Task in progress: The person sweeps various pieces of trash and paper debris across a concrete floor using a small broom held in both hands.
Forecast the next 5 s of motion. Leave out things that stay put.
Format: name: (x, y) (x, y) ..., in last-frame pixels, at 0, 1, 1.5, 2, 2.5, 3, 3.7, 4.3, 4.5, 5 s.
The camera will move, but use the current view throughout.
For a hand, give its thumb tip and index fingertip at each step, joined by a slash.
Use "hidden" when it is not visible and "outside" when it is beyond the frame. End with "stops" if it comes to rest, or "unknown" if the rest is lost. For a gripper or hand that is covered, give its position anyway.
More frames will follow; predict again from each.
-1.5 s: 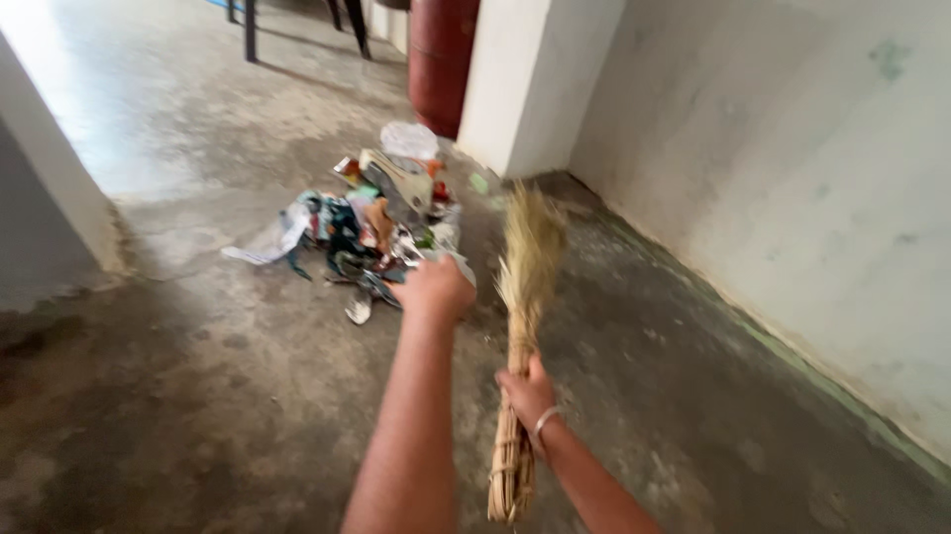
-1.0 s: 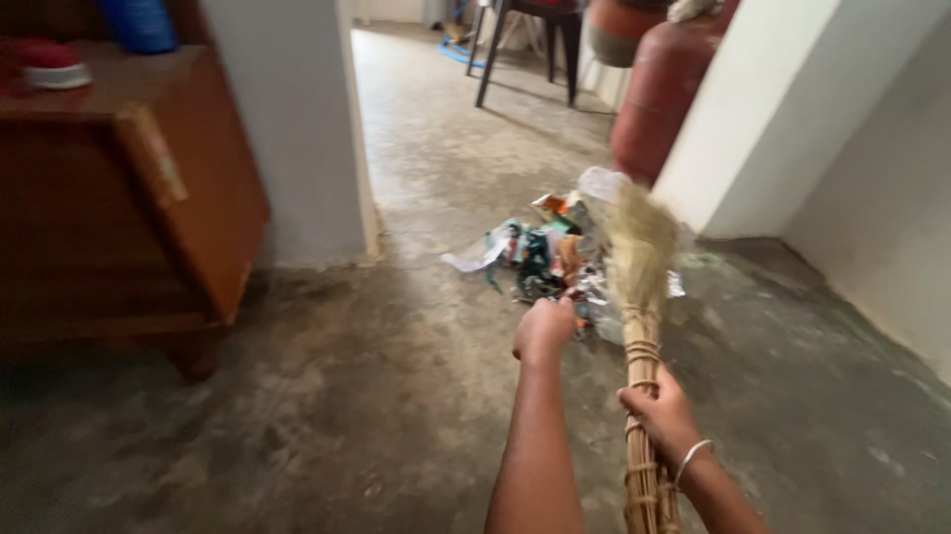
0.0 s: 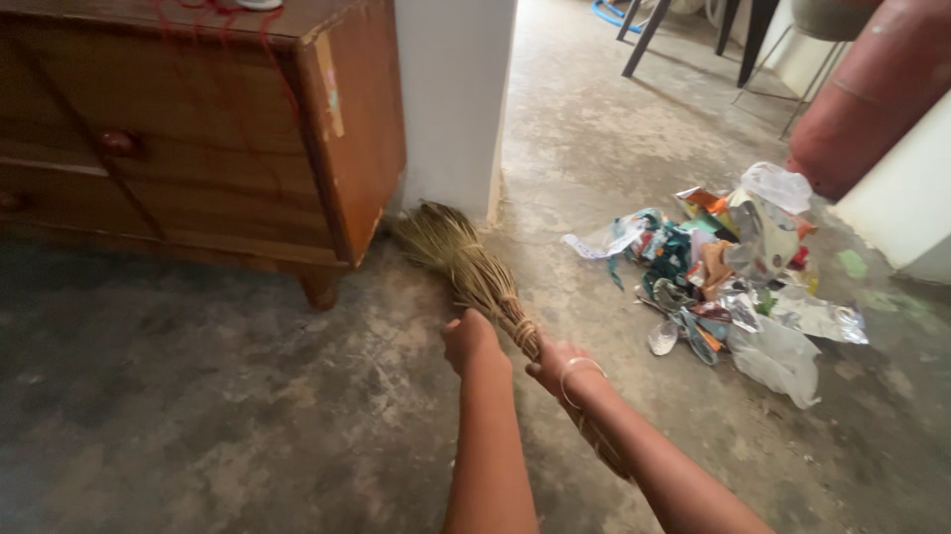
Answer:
straw hand broom: (516, 323) (589, 395) (609, 397) (682, 379) (678, 399) (679, 405) (763, 415) outside outside outside
left hand: (470, 315)/(466, 321) (516, 312)/(509, 316) (510, 317)/(500, 320) (565, 287)/(549, 276) (550, 319)/(541, 304) (568, 341)/(562, 327) (682, 321)/(677, 313) outside (899, 482)/(907, 473) (903, 530)/(870, 516)
right hand: (530, 368)/(538, 328) (641, 458)/(623, 464) (644, 454)/(630, 457) (687, 407)/(676, 410) (718, 433)/(693, 425) (743, 473)/(697, 446) (802, 481)/(788, 427) outside outside outside

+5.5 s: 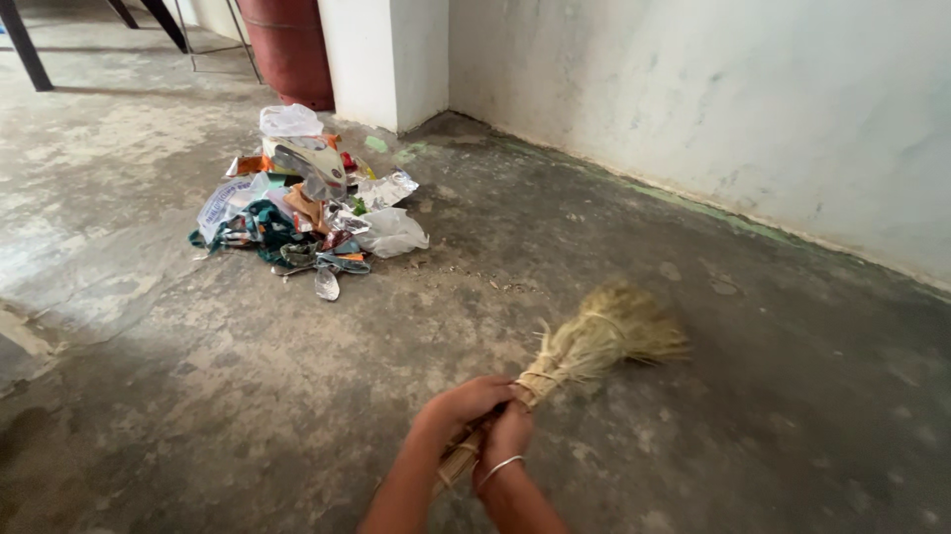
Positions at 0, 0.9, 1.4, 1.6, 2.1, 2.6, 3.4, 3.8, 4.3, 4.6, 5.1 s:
straw hand broom: (541, 380) (438, 384) (253, 356) (281, 323) (470, 335) (289, 329) (391, 228) (435, 311) (258, 257) (278, 200) (459, 252)
pile of wrappers and paper scraps: (287, 220) (287, 220) (196, 209) (166, 201) (213, 194) (213, 194) (213, 194) (213, 194) (92, 208) stops
crumpled white plastic bag: (392, 233) (392, 233) (281, 220) (236, 196) (100, 263) stops
large white and orange snack bag: (309, 160) (309, 160) (309, 160) (309, 160) (309, 160) (309, 160) (309, 160) (309, 160) (167, 116) (144, 102) (204, 119)
silver foil wrapper: (388, 190) (388, 190) (388, 190) (388, 190) (388, 190) (388, 190) (388, 190) (388, 190) (130, 172) (116, 145) (116, 145)
left hand: (517, 392)/(524, 384) (418, 411)/(420, 402) (252, 368)/(263, 366) (292, 332)/(277, 329) (455, 343)/(459, 326) (284, 359)/(286, 352) (398, 242)/(372, 241) (427, 319)/(432, 309) (262, 243)/(247, 246) (294, 206)/(264, 198) (453, 257)/(464, 254)
right hand: (518, 391)/(499, 386) (412, 404)/(396, 397) (251, 371)/(234, 389) (297, 335)/(289, 356) (451, 347)/(439, 345) (282, 352)/(264, 362) (382, 262)/(379, 263) (425, 320)/(407, 326) (278, 259)/(270, 279) (300, 230)/(291, 231) (453, 249)/(438, 243)

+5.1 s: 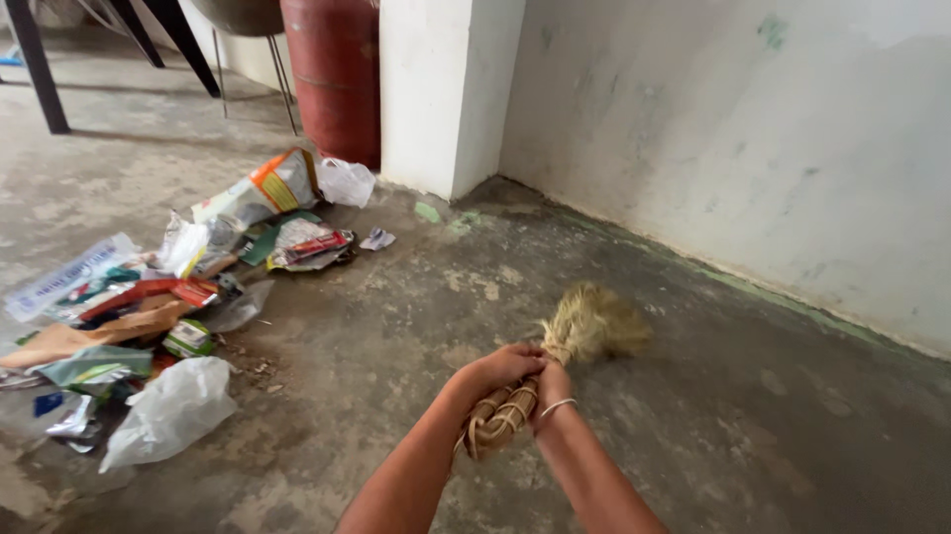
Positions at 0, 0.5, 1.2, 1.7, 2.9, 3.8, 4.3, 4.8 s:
straw hand broom: (550, 356) (401, 350) (287, 445) (246, 394) (330, 393) (427, 389) (340, 425) (448, 458)
pile of wrappers and paper scraps: (126, 314) (126, 314) (126, 314) (144, 272) (33, 367) stops
crumpled white plastic bag: (172, 411) (172, 411) (172, 411) (200, 333) (222, 309) (199, 342) (146, 392) (146, 392)
left hand: (546, 363)/(550, 354) (396, 373)/(376, 372) (355, 423)/(312, 470) (278, 405)/(242, 422) (388, 396)/(345, 422) (484, 390)/(443, 415) (382, 400)/(335, 429) (510, 437)/(465, 466)
right hand: (545, 354)/(526, 345) (401, 360)/(392, 378) (353, 437)/(328, 427) (293, 398)/(275, 407) (389, 390)/(389, 403) (483, 396)/(479, 409) (409, 393)/(397, 400) (516, 452)/(503, 462)

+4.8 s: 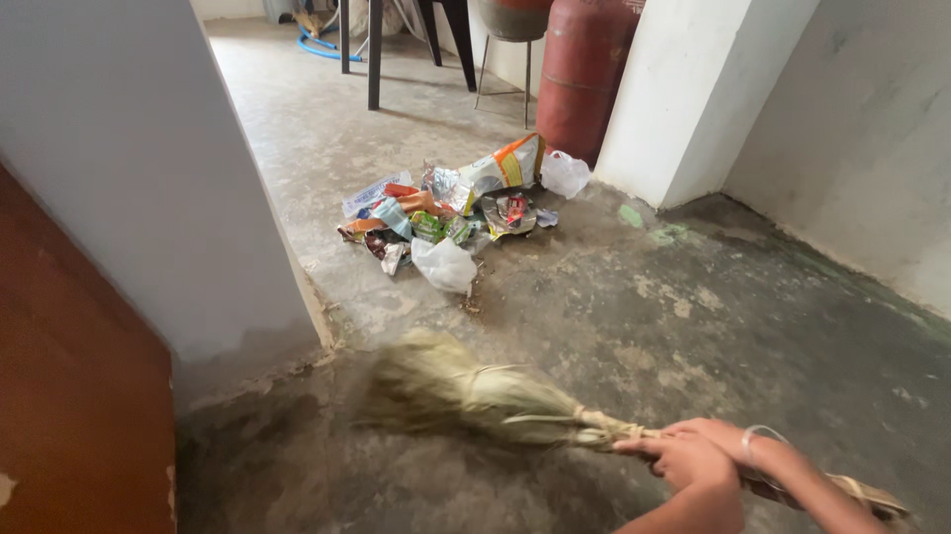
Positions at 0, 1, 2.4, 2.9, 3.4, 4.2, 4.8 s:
straw hand broom: (597, 430) (557, 372) (564, 394) (485, 408) (423, 328) (435, 364) (655, 357)
crumpled white plastic bag: (444, 264) (444, 264) (444, 264) (444, 264) (411, 251) (372, 235) (328, 186)
left hand: (667, 433)/(613, 443) (567, 382)/(564, 380) (572, 439)/(566, 379) (476, 430)/(483, 410) (447, 346)/(414, 312) (447, 381)/(432, 356) (638, 365)/(643, 339)
right hand: (669, 451)/(652, 456) (561, 393)/(547, 408) (557, 447)/(541, 433) (477, 432)/(463, 431) (438, 364)/(422, 367) (453, 377)/(438, 386) (642, 368)/(626, 372)

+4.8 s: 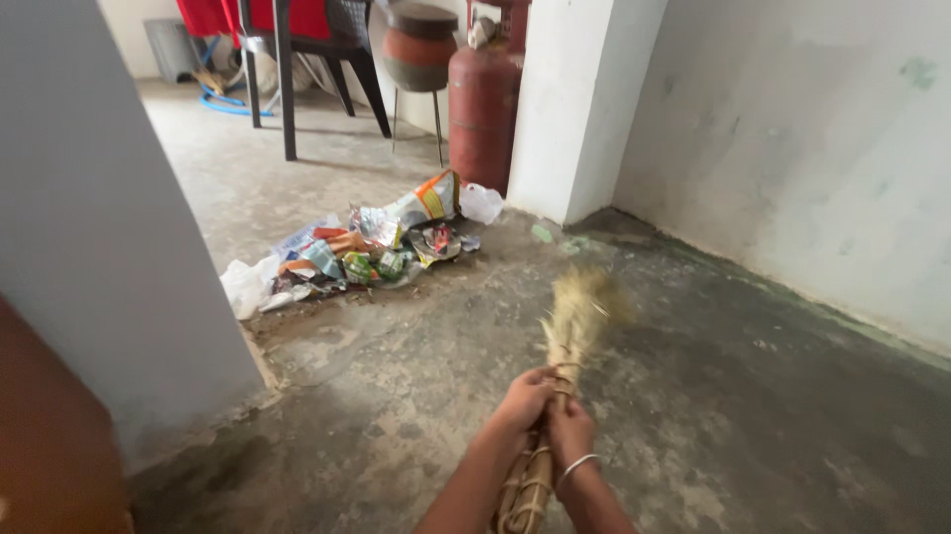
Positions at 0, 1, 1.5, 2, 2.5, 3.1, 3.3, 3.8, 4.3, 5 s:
straw hand broom: (562, 380) (419, 318) (535, 337) (372, 350) (370, 342) (492, 306) (485, 314) (514, 252) (439, 285) (392, 305)
pile of wrappers and paper scraps: (345, 255) (244, 266) (248, 270) (269, 266) (250, 260) (275, 261) stops
small translucent carrier bag: (480, 203) (480, 203) (480, 203) (480, 203) (480, 203) (480, 203) (480, 203) (480, 203) (394, 205) (282, 245)
large white and orange snack bag: (423, 202) (423, 202) (423, 202) (423, 202) (423, 202) (423, 202) (423, 202) (423, 202) (369, 200) (240, 218)
left hand: (549, 390)/(551, 365) (438, 329)/(423, 325) (535, 347)/(539, 341) (375, 361)/(377, 355) (391, 343)/(376, 337) (502, 301)/(500, 298) (509, 313)/(491, 318) (520, 258)/(507, 252) (450, 298)/(451, 294) (404, 319)/(393, 305)
right hand: (552, 391)/(541, 398) (443, 344)/(430, 336) (534, 345)/(527, 347) (375, 369)/(367, 370) (390, 357)/(376, 355) (496, 315)/(488, 325) (501, 330)/(488, 330) (518, 262)/(508, 265) (443, 301)/(437, 300) (399, 326)/(392, 326)

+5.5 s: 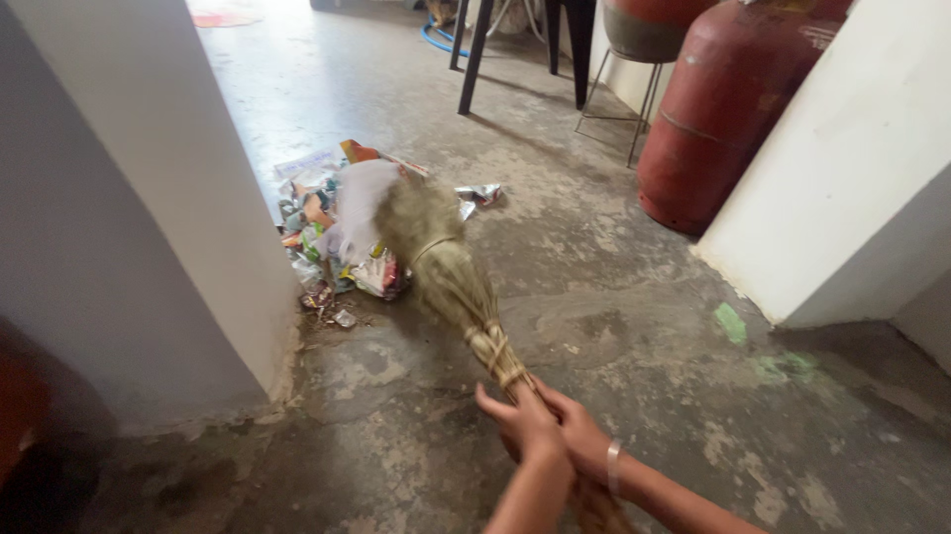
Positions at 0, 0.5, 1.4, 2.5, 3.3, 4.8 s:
straw hand broom: (499, 362) (489, 394) (464, 334) (454, 324) (562, 369) (377, 369)
pile of wrappers and paper scraps: (327, 230) (327, 230) (294, 192) (315, 212) stops
small translucent carrier bag: (361, 208) (300, 307) (311, 231) (331, 176) stops
left hand: (521, 382)/(485, 389) (537, 392)/(500, 424) (497, 343)/(459, 346) (495, 306)/(481, 317) (557, 398)/(567, 374) (384, 389)/(391, 370)
right hand: (522, 423)/(524, 377) (560, 423)/(533, 392) (491, 368)/(493, 349) (491, 322)/(489, 333) (544, 392)/(546, 391) (381, 389)/(373, 384)

